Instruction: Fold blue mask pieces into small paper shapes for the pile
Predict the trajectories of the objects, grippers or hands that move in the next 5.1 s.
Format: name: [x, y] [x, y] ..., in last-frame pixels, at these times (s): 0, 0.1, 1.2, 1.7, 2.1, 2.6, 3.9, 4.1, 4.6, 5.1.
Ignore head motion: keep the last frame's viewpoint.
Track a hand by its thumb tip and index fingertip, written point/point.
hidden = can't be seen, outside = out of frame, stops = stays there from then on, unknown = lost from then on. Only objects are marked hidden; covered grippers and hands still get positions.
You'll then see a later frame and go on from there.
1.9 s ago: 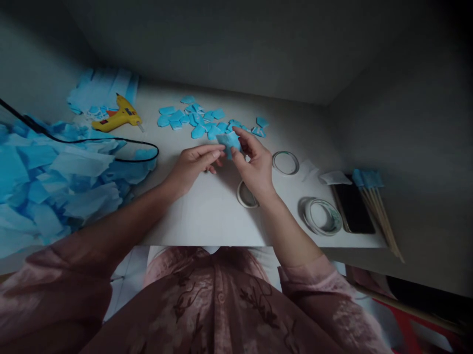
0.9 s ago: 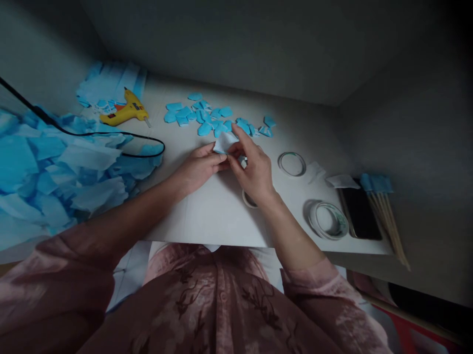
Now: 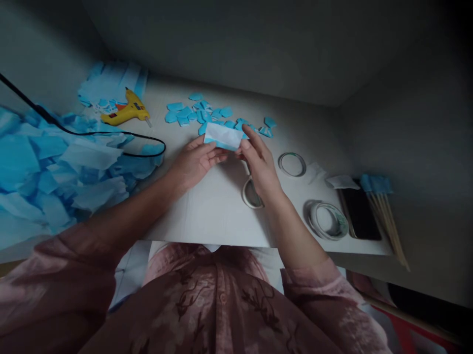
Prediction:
blue and white mask piece: [223, 137] [224, 137] [227, 147] [227, 155] [227, 160] [236, 160] [223, 136] [223, 135] [226, 137] [218, 135]
left hand: [220, 144]/[221, 135] [221, 144]/[222, 135] [223, 147]/[225, 130] [225, 149]/[226, 133] [229, 152]/[227, 131] [234, 167]/[237, 147] [225, 140]/[228, 145] [225, 139]/[230, 145] [226, 141]/[229, 150] [216, 138]/[214, 142]
right hand: [240, 139]/[237, 124] [231, 146]/[234, 126] [232, 147]/[228, 141] [222, 157]/[224, 142] [226, 149]/[227, 153] [235, 143]/[236, 151] [239, 149]/[231, 141] [239, 149]/[229, 142] [236, 153]/[222, 152] [224, 161]/[219, 140]

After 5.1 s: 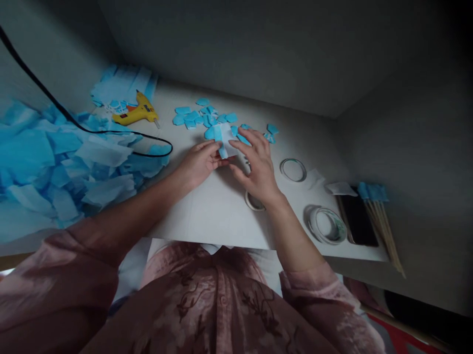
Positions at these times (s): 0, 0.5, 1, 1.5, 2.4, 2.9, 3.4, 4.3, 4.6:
blue and white mask piece: [225, 139] [228, 141] [227, 139] [230, 141] [232, 144] [235, 144] [237, 150] [234, 159] [234, 159]
left hand: [223, 141]/[221, 145] [227, 145]/[228, 146] [225, 141]/[223, 146] [226, 145]/[229, 146] [234, 152]/[233, 159] [237, 155]/[233, 157] [234, 151]/[229, 154] [237, 156]/[229, 166] [236, 155]/[228, 166]
right hand: [230, 164]/[226, 143] [229, 160]/[226, 162] [235, 159]/[225, 148] [232, 157]/[229, 159] [238, 151]/[238, 151] [241, 150]/[241, 136] [233, 155]/[232, 145] [240, 151]/[239, 151] [242, 153]/[238, 149]

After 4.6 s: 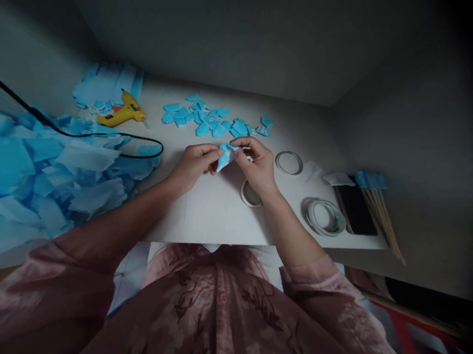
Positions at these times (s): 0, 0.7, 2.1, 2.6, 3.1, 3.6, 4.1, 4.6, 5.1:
blue and white mask piece: [226, 155] [226, 161] [224, 156] [225, 155] [227, 156] [229, 152] [223, 145] stops
left hand: [228, 151]/[221, 163] [229, 156]/[222, 166] [223, 150]/[221, 155] [225, 149]/[222, 155] [227, 150]/[222, 156] [230, 156]/[224, 163] [224, 149]/[216, 155] [225, 151]/[217, 159] [224, 151]/[219, 157]
right hand: [233, 149]/[230, 145] [228, 152]/[226, 152] [238, 141]/[229, 140] [220, 155]/[226, 160] [226, 155]/[236, 162] [226, 153]/[233, 159] [229, 157]/[224, 149] [226, 155]/[228, 155] [224, 161]/[224, 159]

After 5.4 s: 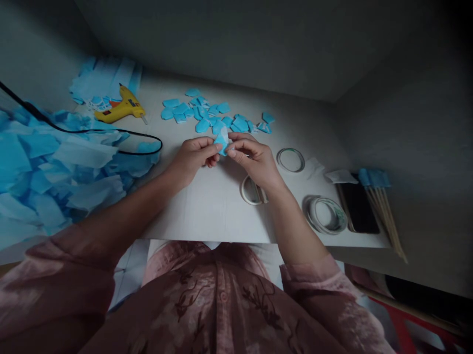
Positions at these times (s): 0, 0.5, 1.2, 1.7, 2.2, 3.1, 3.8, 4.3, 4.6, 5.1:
blue and white mask piece: [222, 142] [224, 142] [224, 145] [225, 145] [226, 152] [225, 155] [224, 157] [223, 152] [220, 148] [222, 147]
left hand: [224, 148]/[213, 156] [227, 149]/[216, 158] [228, 153]/[222, 156] [230, 154]/[223, 156] [228, 161]/[222, 164] [230, 159]/[222, 161] [227, 153]/[220, 157] [224, 146]/[218, 152] [222, 143]/[215, 150] [227, 145]/[216, 154]
right hand: [226, 152]/[225, 154] [225, 149]/[230, 149] [224, 151]/[223, 135] [225, 151]/[222, 136] [223, 155]/[223, 144] [234, 150]/[219, 150] [234, 149]/[218, 144] [234, 143]/[228, 135] [226, 153]/[223, 146] [224, 149]/[228, 152]

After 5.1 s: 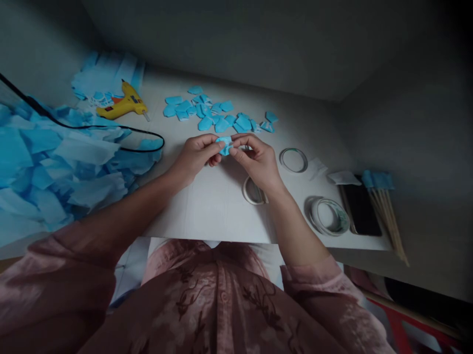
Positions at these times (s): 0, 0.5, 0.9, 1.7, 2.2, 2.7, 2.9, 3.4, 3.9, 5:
blue and white mask piece: [225, 146] [226, 146] [226, 144] [225, 145] [229, 157] [228, 154] [229, 152] [226, 150] stops
left hand: [230, 144]/[219, 153] [231, 146]/[221, 157] [230, 148]/[221, 158] [230, 155]/[223, 158] [231, 162]/[223, 167] [233, 157]/[224, 161] [234, 156]/[223, 161] [230, 152]/[223, 156] [230, 151]/[220, 160] [227, 152]/[224, 153]
right hand: [227, 147]/[231, 151] [228, 145]/[235, 150] [229, 147]/[230, 139] [228, 148]/[225, 145] [228, 150]/[227, 151] [237, 150]/[221, 148] [239, 150]/[220, 147] [238, 142]/[227, 132] [231, 144]/[235, 155] [237, 140]/[232, 142]

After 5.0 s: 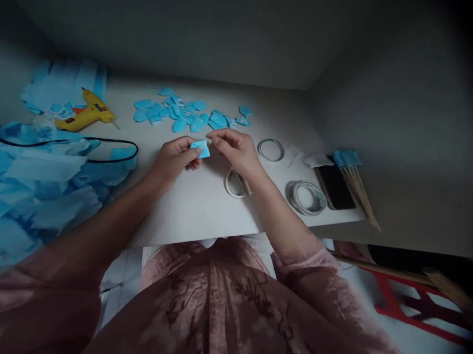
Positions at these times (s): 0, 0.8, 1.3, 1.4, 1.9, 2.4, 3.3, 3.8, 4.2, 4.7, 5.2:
blue and white mask piece: [200, 148] [195, 143] [199, 147] [204, 150] [207, 157] [206, 158] [208, 161] [207, 151] [207, 147] [201, 140] [200, 139]
small piece of tape: hidden [228, 149] [240, 145] [236, 144] [211, 153] [209, 154] hidden hidden hidden hidden hidden
left hand: [202, 151]/[200, 152] [199, 145]/[194, 148] [203, 148]/[196, 152] [206, 152]/[198, 156] [209, 159]/[202, 163] [208, 160]/[202, 163] [210, 162]/[204, 165] [214, 161]/[206, 162] [206, 150]/[200, 158] [199, 145]/[195, 150] [202, 144]/[197, 147]
right hand: [210, 137]/[206, 140] [233, 153]/[230, 153] [240, 143]/[237, 146] [238, 140]/[234, 143] [218, 151]/[214, 153] [215, 154]/[213, 157] [208, 155]/[199, 139] [209, 151]/[205, 136] [214, 148]/[208, 130] [233, 145]/[229, 144] [227, 154]/[223, 153]

